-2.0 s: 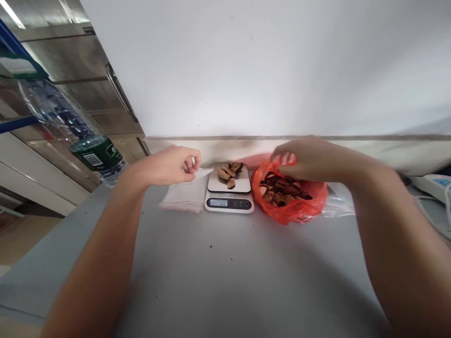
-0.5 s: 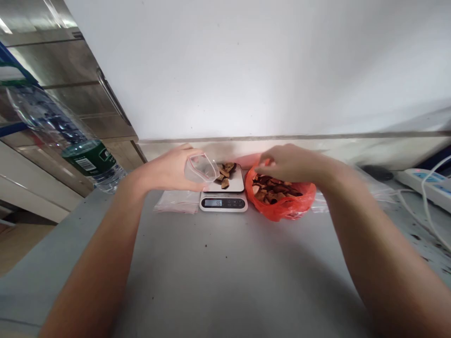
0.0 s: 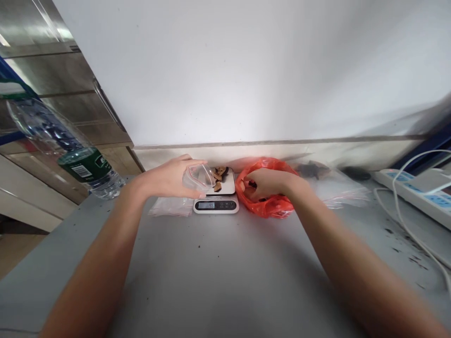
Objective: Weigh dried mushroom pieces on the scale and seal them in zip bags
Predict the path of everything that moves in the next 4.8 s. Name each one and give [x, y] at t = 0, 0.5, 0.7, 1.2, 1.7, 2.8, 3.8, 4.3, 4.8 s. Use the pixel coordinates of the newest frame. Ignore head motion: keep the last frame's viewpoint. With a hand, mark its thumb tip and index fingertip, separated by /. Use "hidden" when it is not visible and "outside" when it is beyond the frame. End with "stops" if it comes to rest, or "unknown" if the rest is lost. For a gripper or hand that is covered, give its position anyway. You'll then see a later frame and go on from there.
clear zip bag: [195, 180] [194, 182] [193, 182] [194, 183] [193, 182] [192, 183] [186, 185] [181, 184] [182, 185]
left hand: [208, 193]/[207, 166] [206, 195]/[208, 167] [206, 192]/[207, 166] [204, 193]/[206, 168] [206, 190]/[205, 166] [203, 193]/[204, 167] [198, 192]/[196, 175] [190, 193]/[188, 187] [194, 198]/[190, 174]
right hand: [254, 200]/[259, 193] [260, 184]/[265, 184] [264, 181]/[268, 183] [265, 188]/[273, 185] [274, 182]/[268, 182] [250, 168]/[255, 175] [231, 168]/[235, 173] [222, 168]/[221, 163] [208, 188]/[209, 166]

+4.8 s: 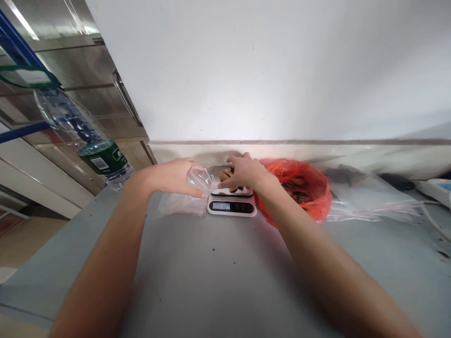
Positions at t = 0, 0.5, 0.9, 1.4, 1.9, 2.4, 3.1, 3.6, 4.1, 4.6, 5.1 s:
clear zip bag: [197, 182] [199, 182] [205, 183] [206, 179] [206, 179] [198, 180] [201, 180] [203, 182] [208, 181] [232, 187] [241, 165]
bunch of dried mushroom pieces: [230, 177] [231, 176] [233, 174] [229, 169] [223, 172] [198, 188] [193, 188] [201, 189] [210, 196] [232, 210] [236, 182]
single tan dried mushroom piece: [233, 188] [233, 188] [233, 188] [233, 188] [233, 188] [233, 188] [231, 172] [229, 153] hidden hidden hidden
left hand: [210, 197]/[205, 171] [211, 197]/[211, 176] [215, 197]/[214, 176] [225, 191]/[220, 168] [226, 192]/[224, 173] [222, 178]/[217, 165] [219, 187]/[214, 163] [224, 179]/[217, 159] [223, 157]/[225, 144] unknown
right hand: [223, 187]/[225, 163] [234, 186]/[230, 185] [233, 184]/[227, 179] [227, 187]/[216, 173] [224, 189]/[222, 176] [214, 172]/[222, 155] [231, 177]/[234, 171] [230, 158]/[230, 157] [231, 166]/[236, 161] [242, 167]/[265, 162] [259, 151]/[254, 132]

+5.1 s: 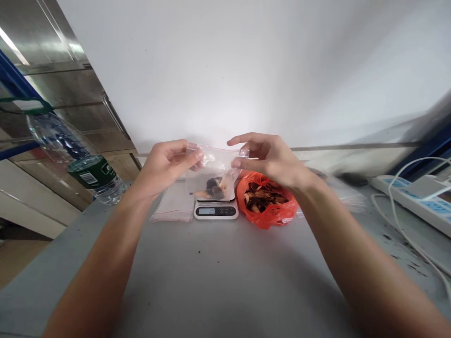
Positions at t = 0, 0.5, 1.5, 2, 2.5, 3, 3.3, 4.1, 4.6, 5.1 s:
clear zip bag: [216, 175] [211, 169] [218, 175] [218, 173] [220, 181] [220, 186] [218, 188] [217, 185] [219, 182] [228, 182]
bunch of dried mushroom pieces: [213, 189] [209, 189] [215, 189] [216, 189] [216, 199] [219, 202] [218, 204] [216, 198] [217, 196] [224, 196]
left hand: [209, 154]/[203, 159] [203, 143]/[200, 144] [210, 148]/[207, 151] [207, 148]/[202, 152] [216, 154]/[210, 159] [225, 164]/[223, 165] [224, 165]/[222, 174] [218, 163]/[215, 170] [208, 158]/[201, 168] [214, 157]/[210, 166]
right hand: [227, 163]/[226, 147] [220, 176]/[234, 173] [232, 164]/[240, 168] [235, 158]/[245, 161] [234, 169]/[240, 169] [219, 169]/[229, 174] [215, 172]/[224, 176] [217, 173]/[228, 178] [230, 167]/[238, 171] [247, 168]/[266, 171]

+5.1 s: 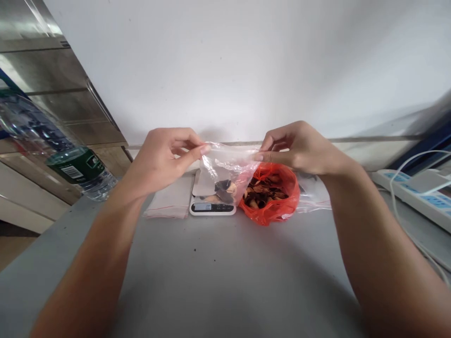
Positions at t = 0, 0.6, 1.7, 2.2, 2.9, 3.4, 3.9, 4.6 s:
clear zip bag: [225, 176] [331, 136] [318, 170] stops
clear zip bag: hidden hidden hidden [170, 198] [182, 180] [207, 171] [213, 174] [214, 178]
bunch of dried mushroom pieces: [221, 192] [294, 152] hidden [311, 171] stops
left hand: [210, 148]/[206, 158] [297, 140]/[307, 140] [224, 187]/[218, 197] [171, 208]/[173, 202] [203, 168]/[198, 161] [217, 166]/[214, 149] [224, 189]/[220, 153] [229, 193]/[219, 164]
right hand: [247, 160]/[267, 164] [317, 136]/[300, 139] [251, 184]/[241, 188] [208, 188]/[198, 188] [217, 175]/[203, 174] [226, 174]/[219, 173] [237, 154]/[243, 165] unknown

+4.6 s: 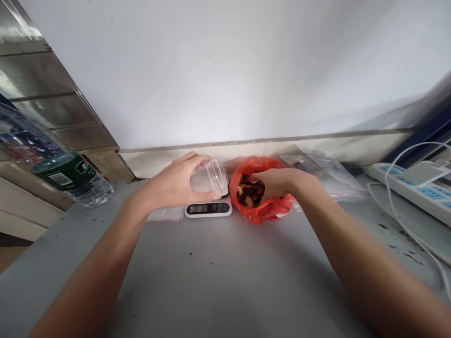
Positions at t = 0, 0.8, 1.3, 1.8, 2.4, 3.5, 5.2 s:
clear zip bag: [207, 179] [210, 184] [211, 184] [213, 184] [218, 190] [214, 185] [201, 186]
bunch of dried mushroom pieces: hidden hidden [249, 186] [262, 179] [245, 168] [259, 175] [248, 182]
left hand: [222, 194]/[213, 165] [223, 198]/[215, 165] [224, 198]/[217, 167] [228, 200]/[220, 168] [244, 196]/[232, 173] [239, 190]/[227, 174] [212, 199]/[212, 170]

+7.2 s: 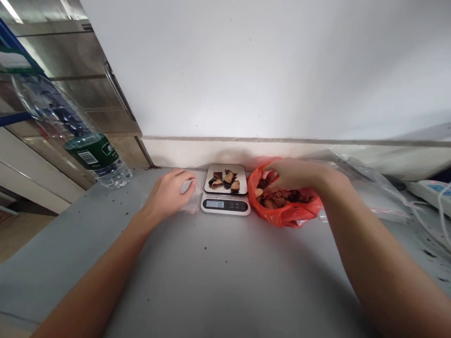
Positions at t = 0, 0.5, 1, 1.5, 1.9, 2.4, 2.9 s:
single dark dried mushroom piece: hidden [265, 178] [236, 176] [236, 175] [236, 175] hidden hidden
left hand: [192, 181]/[195, 183] [192, 182]/[196, 182] [195, 184]/[199, 183] [195, 182]/[198, 179] [194, 181]/[197, 178] [202, 196]/[195, 171] [203, 195]/[193, 169]
right hand: [267, 191]/[274, 185] [276, 185]/[269, 185] [233, 174]/[230, 170] [240, 165]/[240, 165] [240, 166]/[240, 167] [216, 181]/[224, 161] [221, 187]/[217, 183]

